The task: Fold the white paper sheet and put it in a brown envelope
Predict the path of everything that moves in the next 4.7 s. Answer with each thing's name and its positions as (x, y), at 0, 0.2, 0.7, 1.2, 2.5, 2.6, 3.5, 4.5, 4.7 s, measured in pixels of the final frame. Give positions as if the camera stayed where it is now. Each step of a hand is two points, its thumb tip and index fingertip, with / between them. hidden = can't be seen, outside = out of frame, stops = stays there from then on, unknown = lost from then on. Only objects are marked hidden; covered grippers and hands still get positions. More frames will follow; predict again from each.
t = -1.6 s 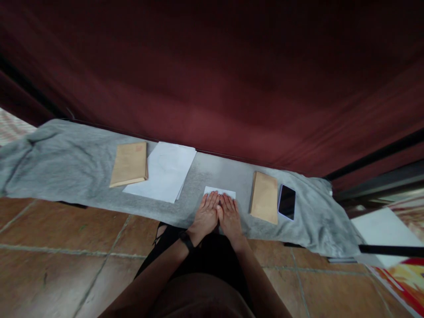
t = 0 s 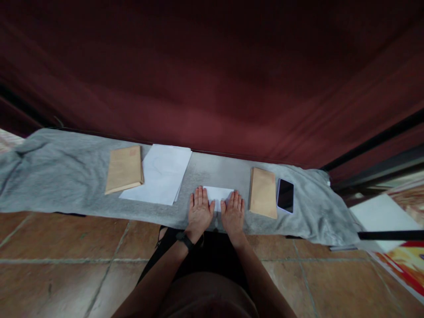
left hand: (212, 203)/(205, 189) (211, 202)/(204, 189) (216, 202)/(213, 190) (221, 203)/(219, 191) (215, 202)/(213, 189) stops
right hand: (224, 203)/(233, 193) (224, 203)/(233, 193) (224, 203)/(234, 193) (227, 204)/(233, 193) (222, 201)/(228, 190) (223, 201)/(228, 190) (232, 205)/(235, 195) (221, 216)/(220, 203) (221, 218)/(222, 204)

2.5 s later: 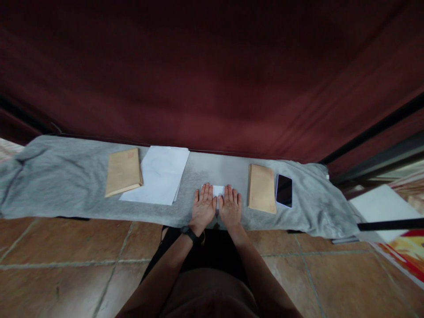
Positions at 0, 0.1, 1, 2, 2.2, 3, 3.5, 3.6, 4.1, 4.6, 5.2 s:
folded white paper sheet: (218, 195) (218, 196) (218, 196) (217, 196) (217, 196) (217, 198) (217, 198) (217, 199) (220, 187) (217, 198) (217, 198)
left hand: (214, 200)/(212, 187) (214, 199)/(211, 187) (216, 201)/(210, 188) (216, 201)/(210, 188) (215, 201)/(209, 188) (205, 200)/(204, 188) (210, 192)/(213, 187) (209, 192)/(212, 189) (211, 194)/(216, 194) (211, 210)/(216, 206) (212, 212)/(216, 207)
right hand: (221, 198)/(226, 188) (221, 198)/(226, 188) (231, 202)/(234, 192) (220, 213)/(219, 201) (221, 215)/(221, 202) (228, 217)/(230, 203) (228, 217)/(230, 203) (228, 217)/(230, 203) (231, 217)/(233, 203) (229, 217)/(230, 203) (221, 218)/(220, 206)

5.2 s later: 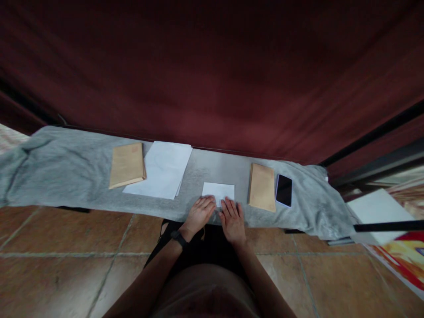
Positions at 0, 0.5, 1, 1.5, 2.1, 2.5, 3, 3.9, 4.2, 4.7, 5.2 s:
left hand: (213, 208)/(217, 204) (215, 212)/(217, 200) (217, 215)/(217, 199) (217, 215)/(220, 201) (213, 215)/(216, 200) (214, 213)/(210, 195) (215, 212)/(208, 195) (219, 214)/(224, 202) (217, 214)/(221, 201) (215, 213)/(220, 198) (215, 210)/(217, 197)
right hand: (222, 214)/(221, 202) (222, 213)/(224, 201) (225, 214)/(231, 200) (227, 214)/(232, 200) (217, 215)/(221, 201) (221, 215)/(227, 201) (224, 215)/(231, 201) (225, 212)/(229, 199) (218, 208)/(220, 197) stops

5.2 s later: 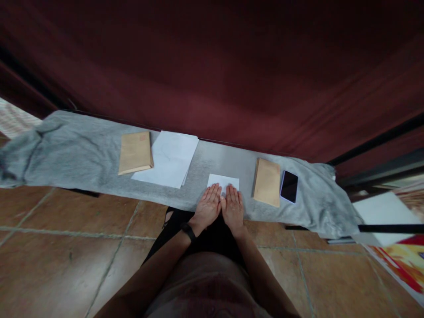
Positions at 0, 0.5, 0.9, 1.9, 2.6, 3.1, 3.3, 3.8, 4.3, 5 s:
left hand: (219, 201)/(221, 188) (216, 198)/(214, 185) (214, 197)/(212, 184) (223, 196)/(224, 182) (221, 195)/(224, 183) (220, 193)/(218, 180) (218, 192)/(215, 179) (214, 191)/(210, 178) (213, 191)/(208, 178) (221, 193)/(224, 181)
right hand: (223, 199)/(227, 188) (225, 199)/(231, 188) (228, 199)/(233, 188) (228, 199)/(234, 188) (225, 196)/(227, 185) (227, 195)/(231, 184) (228, 195)/(234, 184) (232, 195)/(239, 185) (233, 195)/(239, 185) (224, 191)/(225, 181)

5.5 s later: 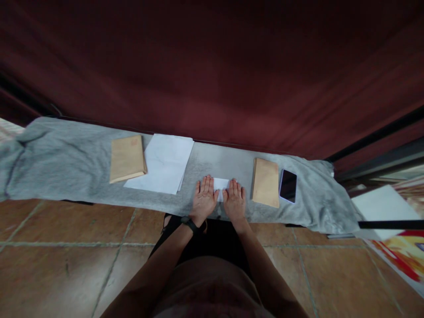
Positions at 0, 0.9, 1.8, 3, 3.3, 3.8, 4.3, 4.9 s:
left hand: (216, 192)/(213, 179) (218, 192)/(212, 179) (218, 193)/(220, 183) (220, 194)/(217, 181) (223, 196)/(217, 181) unknown
right hand: (225, 192)/(230, 182) (228, 192)/(236, 182) (221, 191)/(224, 183) (225, 194)/(231, 183) (228, 195)/(233, 184) (234, 197)/(239, 186) (220, 192)/(221, 181) (220, 192)/(221, 182)

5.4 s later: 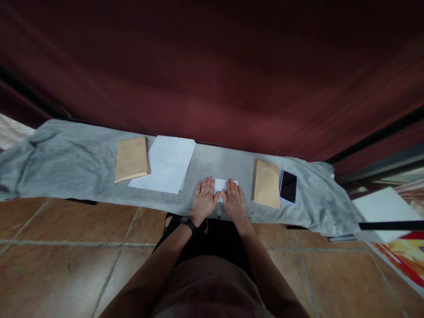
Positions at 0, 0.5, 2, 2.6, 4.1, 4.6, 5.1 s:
left hand: (218, 193)/(214, 180) (231, 197)/(226, 183) (227, 204)/(224, 186) (228, 204)/(224, 186) (223, 201)/(224, 186) (221, 197)/(221, 185) (219, 194)/(217, 182)

